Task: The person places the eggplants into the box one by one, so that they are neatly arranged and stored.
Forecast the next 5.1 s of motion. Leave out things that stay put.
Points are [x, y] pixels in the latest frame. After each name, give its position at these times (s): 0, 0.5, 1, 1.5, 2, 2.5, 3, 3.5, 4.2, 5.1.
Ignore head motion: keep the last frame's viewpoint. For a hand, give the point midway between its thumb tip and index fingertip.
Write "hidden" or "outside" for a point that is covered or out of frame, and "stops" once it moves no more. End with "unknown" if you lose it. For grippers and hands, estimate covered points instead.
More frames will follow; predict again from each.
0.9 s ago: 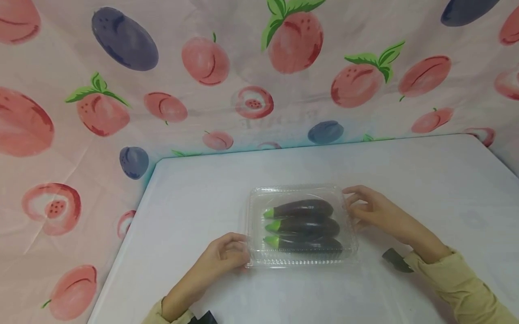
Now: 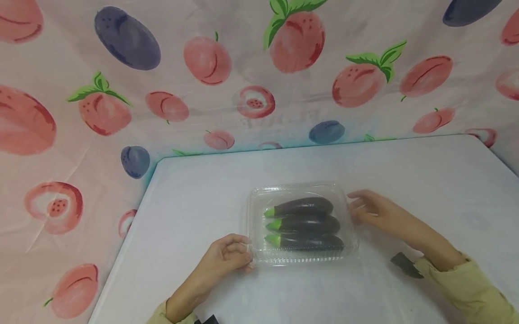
left hand: [253, 248] [254, 248] [254, 247] [253, 247] [253, 247] [253, 247] [253, 246] [253, 247] [252, 245] [253, 236]
right hand: [350, 205] [355, 218] [356, 231] [354, 231] [354, 231] [354, 232] [354, 233] [355, 233] [355, 232] [354, 226]

